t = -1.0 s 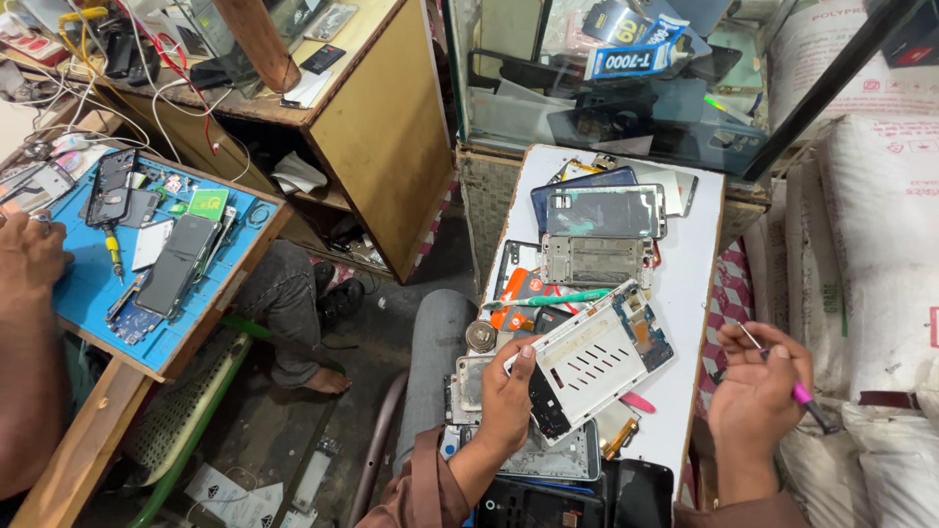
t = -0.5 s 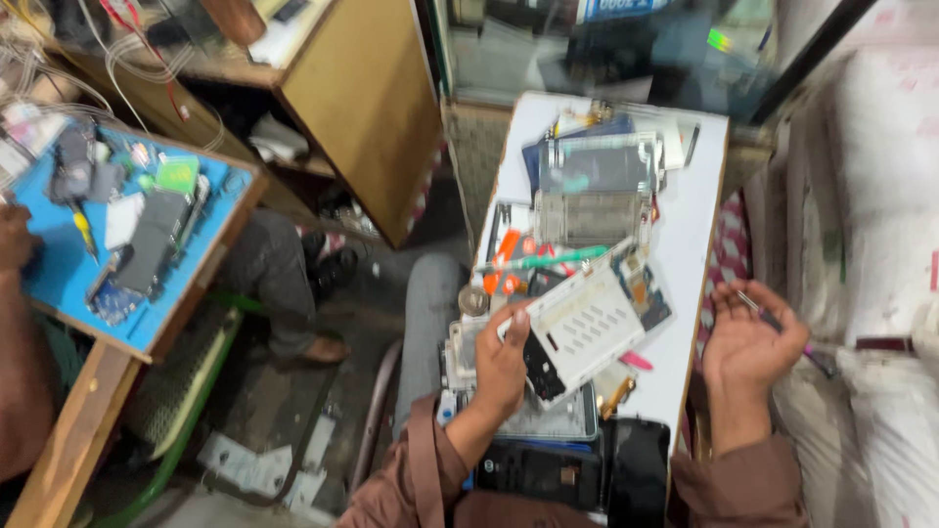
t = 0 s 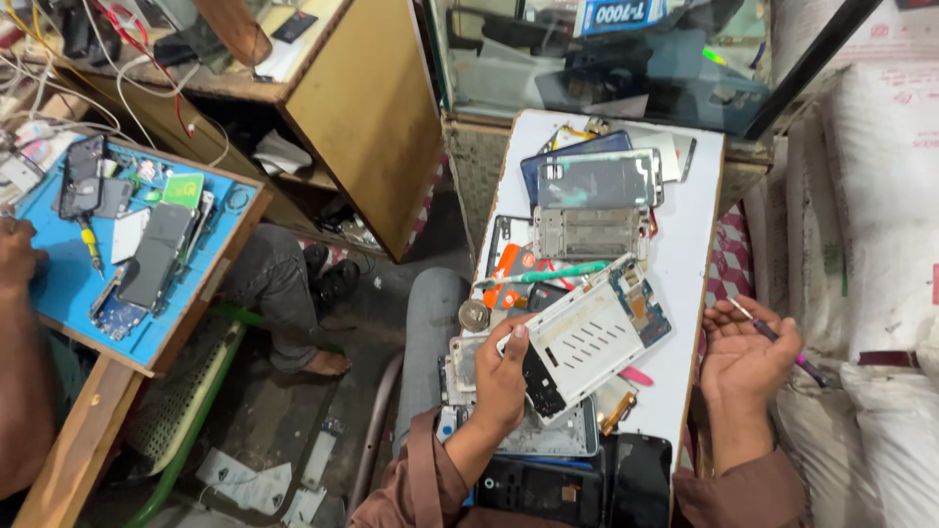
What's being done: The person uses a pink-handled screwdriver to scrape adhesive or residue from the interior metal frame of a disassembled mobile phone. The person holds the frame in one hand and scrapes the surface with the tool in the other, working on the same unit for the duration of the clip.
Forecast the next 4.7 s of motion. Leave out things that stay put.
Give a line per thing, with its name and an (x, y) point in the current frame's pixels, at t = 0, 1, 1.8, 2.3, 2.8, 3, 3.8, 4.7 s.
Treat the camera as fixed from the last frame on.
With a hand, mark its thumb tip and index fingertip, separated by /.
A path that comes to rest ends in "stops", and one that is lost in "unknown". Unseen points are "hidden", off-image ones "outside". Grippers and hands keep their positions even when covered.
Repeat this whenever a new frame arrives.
pink-handled screwdriver: (786, 348) (780, 350) (759, 342) (773, 349) (776, 350) (779, 352) (784, 350) (768, 345)
right hand: (792, 321)/(741, 301) (792, 322)/(734, 301) (763, 314)/(704, 307) (766, 322)/(717, 319) (773, 321)/(718, 323) (777, 320)/(722, 325) (779, 322)/(734, 337) (753, 302)/(724, 314)

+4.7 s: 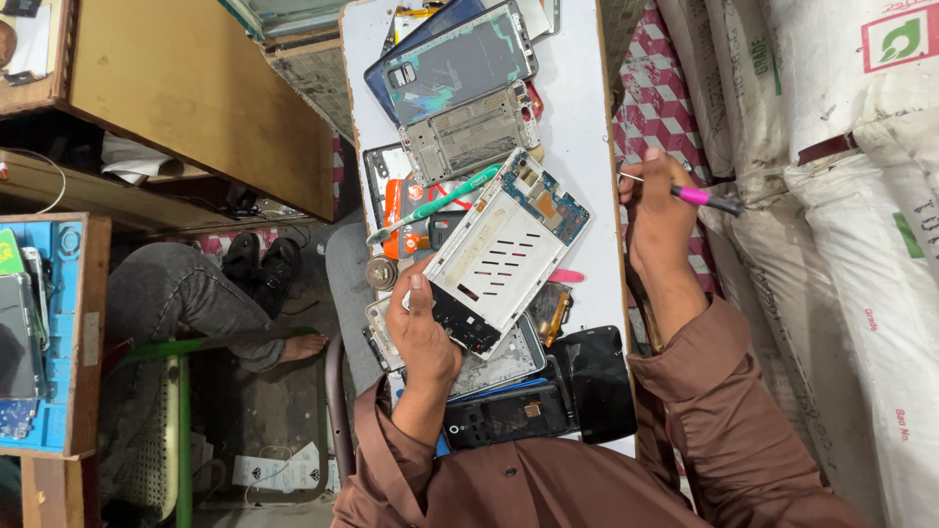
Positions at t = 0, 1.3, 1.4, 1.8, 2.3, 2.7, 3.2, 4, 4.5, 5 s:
pink-handled screwdriver: (681, 192) (693, 192) (696, 192) (687, 195) (691, 196) (692, 197) (691, 197) (700, 196) (696, 198) (693, 200)
right hand: (654, 151)/(631, 174) (686, 153)/(649, 183) (694, 151)/(655, 181) (681, 154)/(639, 191) (685, 155)/(649, 189) (686, 154)/(646, 188) (690, 155)/(647, 188) (704, 157)/(653, 180) (720, 165)/(655, 182) (703, 162)/(649, 189)

